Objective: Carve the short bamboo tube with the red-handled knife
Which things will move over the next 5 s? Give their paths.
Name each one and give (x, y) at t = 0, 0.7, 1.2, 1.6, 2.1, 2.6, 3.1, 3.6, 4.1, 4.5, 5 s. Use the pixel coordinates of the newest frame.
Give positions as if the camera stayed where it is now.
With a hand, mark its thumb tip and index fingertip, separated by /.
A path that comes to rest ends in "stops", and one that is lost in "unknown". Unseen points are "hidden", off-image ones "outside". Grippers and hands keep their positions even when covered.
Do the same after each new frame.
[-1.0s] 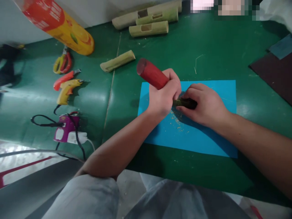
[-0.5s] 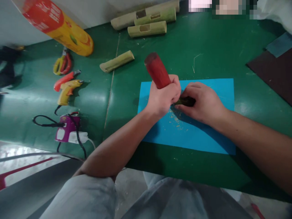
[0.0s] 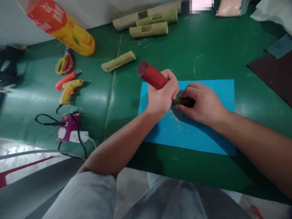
red-handled carving knife: (158, 81) (164, 90) (164, 85) (165, 88) (166, 88) (167, 76) (167, 81) (172, 98) (173, 100) (169, 92) (168, 91)
short dark green bamboo tube: (179, 102) (181, 101) (180, 103) (182, 105) (182, 105) (181, 103) (183, 103) (190, 105) (192, 104) (185, 103) (184, 103)
left hand: (179, 75)/(172, 93) (187, 81)/(175, 97) (185, 78)/(174, 95) (189, 83)/(175, 99) (187, 84)/(177, 99) (186, 79)/(171, 95) (186, 79)/(175, 94) (198, 93)/(180, 101) (198, 95)/(181, 103) (188, 86)/(176, 97) (189, 85)/(177, 97)

